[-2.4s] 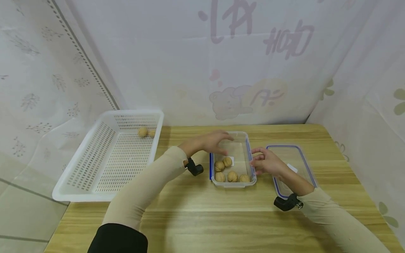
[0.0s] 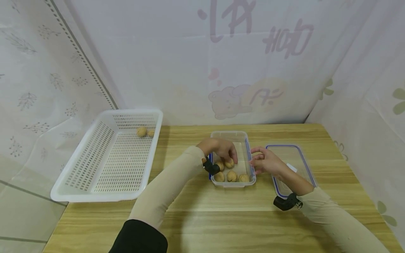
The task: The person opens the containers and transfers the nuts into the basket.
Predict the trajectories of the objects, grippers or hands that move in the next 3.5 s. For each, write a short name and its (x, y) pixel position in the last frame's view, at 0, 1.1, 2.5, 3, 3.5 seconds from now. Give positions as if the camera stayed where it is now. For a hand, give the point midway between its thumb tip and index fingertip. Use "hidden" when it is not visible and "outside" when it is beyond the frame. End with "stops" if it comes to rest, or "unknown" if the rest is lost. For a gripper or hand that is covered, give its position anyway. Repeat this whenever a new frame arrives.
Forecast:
walnut: (230, 163) (235, 154) (222, 126) (200, 113) (172, 108)
left hand: (228, 164) (233, 155) (218, 126) (197, 113) (169, 107)

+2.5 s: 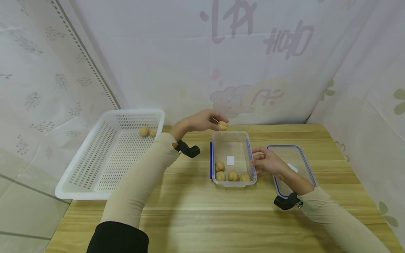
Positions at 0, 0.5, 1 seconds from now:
walnut: (223, 126) (202, 113) (174, 108)
left hand: (219, 126) (198, 113) (171, 107)

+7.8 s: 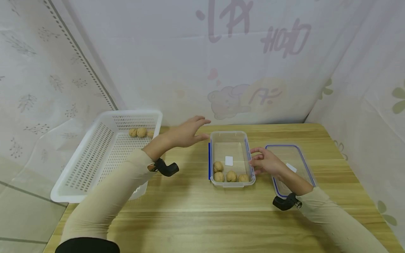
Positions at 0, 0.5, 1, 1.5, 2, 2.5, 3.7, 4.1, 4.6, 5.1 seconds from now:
walnut: (243, 179) (243, 179) (243, 179) (243, 179) (243, 179) (243, 179) (242, 178) (243, 177) (242, 172) (240, 165)
left hand: (205, 129) (222, 138) (233, 150) (240, 162) (242, 171) (241, 177) (239, 179) (240, 179) (239, 173) (238, 166)

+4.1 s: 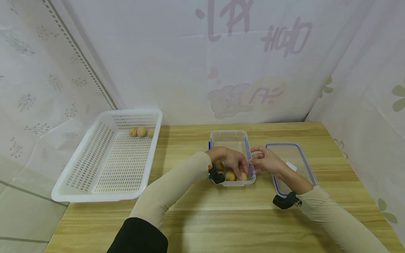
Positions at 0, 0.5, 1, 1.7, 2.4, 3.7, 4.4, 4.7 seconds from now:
walnut: (243, 176) (243, 171) (240, 164) (237, 149) (228, 136) (178, 116) (153, 117) (148, 120)
left hand: (240, 178) (240, 172) (238, 165) (234, 150) (225, 136) (173, 115) (148, 117) (143, 120)

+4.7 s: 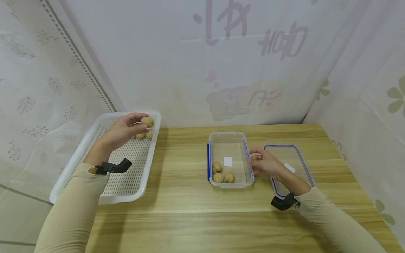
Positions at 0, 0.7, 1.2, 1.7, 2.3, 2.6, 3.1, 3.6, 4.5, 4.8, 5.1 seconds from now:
walnut: (147, 122) (143, 132) (146, 140) stops
left hand: (141, 123) (137, 133) (142, 141) (142, 143) (143, 140) (144, 140) (143, 140) (142, 139) (133, 127) (136, 125) (143, 126)

